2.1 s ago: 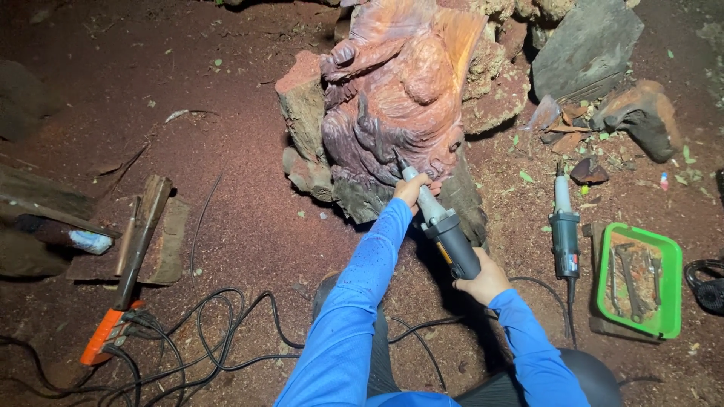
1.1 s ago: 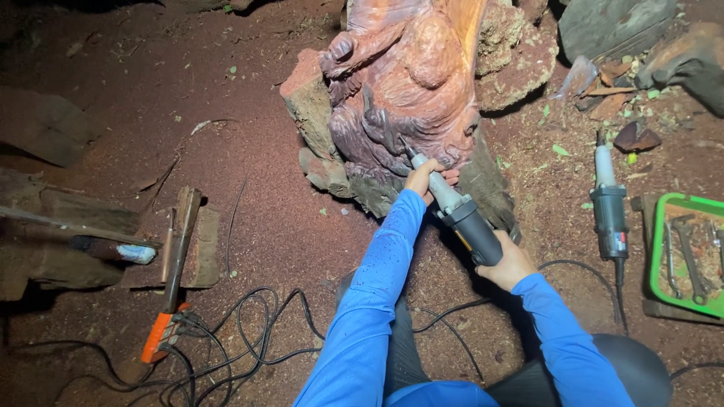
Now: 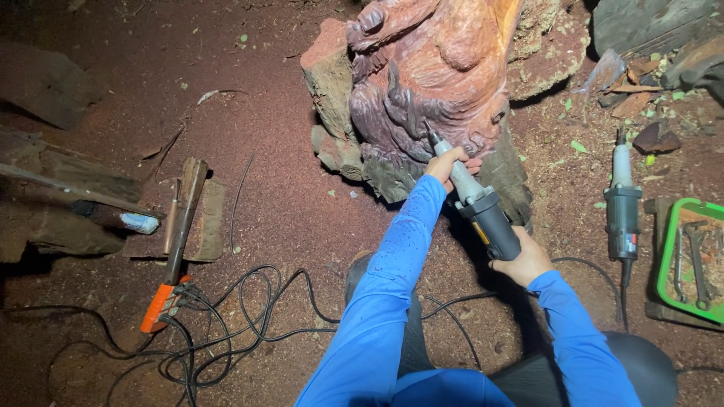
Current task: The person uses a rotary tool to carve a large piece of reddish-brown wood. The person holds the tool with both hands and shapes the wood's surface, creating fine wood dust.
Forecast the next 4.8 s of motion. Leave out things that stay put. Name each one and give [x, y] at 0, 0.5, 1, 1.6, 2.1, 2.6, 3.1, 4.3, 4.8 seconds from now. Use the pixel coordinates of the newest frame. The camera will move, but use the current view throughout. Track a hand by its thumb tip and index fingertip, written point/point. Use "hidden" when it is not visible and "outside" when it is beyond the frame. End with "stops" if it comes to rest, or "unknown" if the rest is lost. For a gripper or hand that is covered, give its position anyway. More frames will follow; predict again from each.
dark gray rotary grinder with orange label: [481, 209] [481, 210] [479, 213] [477, 212] [476, 210] [480, 226] [476, 213] [463, 193] [460, 194]
left hand: [470, 157]/[463, 158] [472, 157]/[460, 157] [470, 159]/[461, 159] [469, 158]/[458, 159] [467, 156]/[456, 157] [492, 171]/[484, 171] [475, 132]/[457, 137] [452, 125]/[432, 130] [453, 125]/[434, 130]
right hand: [489, 263]/[503, 230] [488, 265]/[504, 233] [482, 268]/[500, 236] [483, 266]/[499, 235] [485, 264]/[500, 233] [471, 288]/[494, 254] [485, 280]/[504, 216] [474, 256]/[489, 194] [471, 260]/[486, 198]

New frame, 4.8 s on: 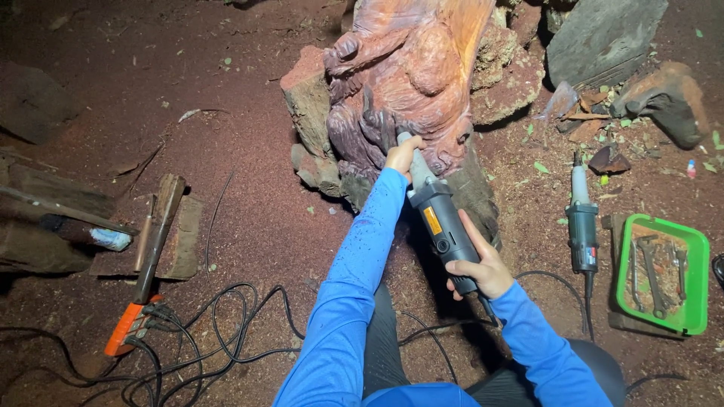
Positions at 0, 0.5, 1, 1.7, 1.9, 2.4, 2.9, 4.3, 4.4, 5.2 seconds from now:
dark gray rotary grinder with orange label: [436, 209] [440, 209] [427, 227] [435, 164] [424, 117] [404, 159] [365, 229] [374, 243] [389, 252] [425, 244]
left hand: [428, 146]/[412, 150] [434, 146]/[416, 151] [435, 162]/[433, 163] [416, 115]/[414, 116] [393, 75]/[389, 85] [379, 108]/[385, 105] [345, 165]/[349, 162] [363, 188]/[362, 191] [384, 196]/[385, 201] [425, 185]/[425, 185]
right hand: [446, 269]/[459, 212] [446, 268]/[463, 210] [424, 291]/[451, 238] [467, 225]/[470, 174] [471, 163]/[463, 108] [437, 218]/[438, 173] [397, 297]/[388, 255] [392, 309]/[392, 269] [398, 313]/[404, 280] [422, 300]/[439, 264]

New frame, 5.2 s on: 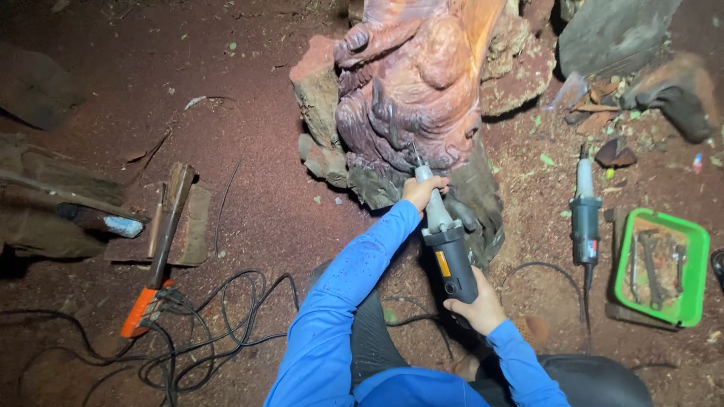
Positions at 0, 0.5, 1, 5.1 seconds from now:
dark gray rotary grinder with orange label: [446, 243] [454, 235] [439, 240] [641, 275]
left hand: [447, 182]/[447, 181] [461, 163]/[463, 166] [441, 167]/[435, 170] unknown
right hand: [443, 301]/[460, 264] [457, 297]/[453, 272] [444, 310]/[446, 287] [596, 363]/[559, 319]

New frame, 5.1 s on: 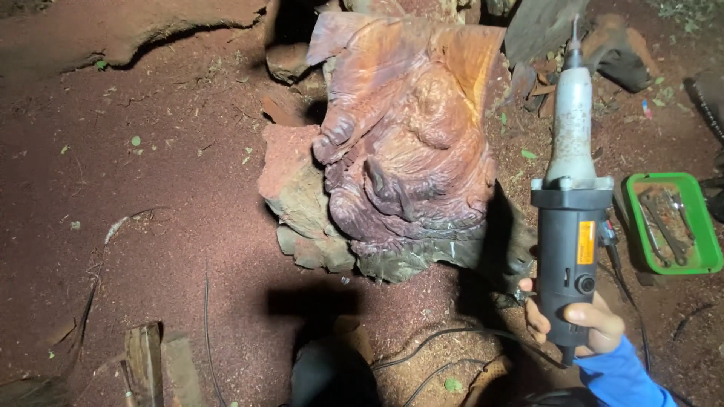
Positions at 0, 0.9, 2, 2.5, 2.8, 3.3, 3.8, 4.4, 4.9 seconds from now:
dark gray rotary grinder with orange label: [571, 215] [555, 225] [457, 219] [458, 214] [461, 212] [461, 213] [452, 209] [451, 197] [450, 195]
right hand: [571, 313]/[523, 282] [555, 313]/[527, 280] [494, 292]/[489, 222] [506, 283]/[491, 214] [508, 284]/[496, 215] [509, 285]/[497, 216] [499, 280]/[484, 212] [495, 261]/[481, 197] [489, 257]/[481, 195]

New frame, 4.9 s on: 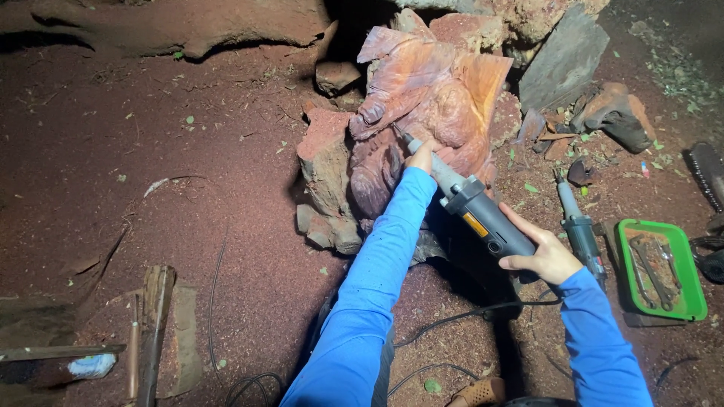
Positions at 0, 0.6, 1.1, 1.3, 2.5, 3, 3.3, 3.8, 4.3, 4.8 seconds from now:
left hand: [462, 139]/[442, 150] [454, 134]/[436, 146] [458, 134]/[437, 143] [443, 136]/[429, 143] [450, 133]/[432, 143] [449, 140]/[427, 149] [453, 139]/[433, 148] [436, 142]/[424, 152] [445, 144]/[428, 153] [455, 139]/[435, 147]
right hand: [501, 264]/[501, 207] [495, 261]/[498, 202] [491, 262]/[496, 203] [495, 257]/[496, 198] [490, 259]/[495, 202] [488, 261]/[496, 203] [487, 262]/[495, 205] [494, 259]/[496, 199] [487, 264]/[495, 207] [479, 265]/[488, 208]

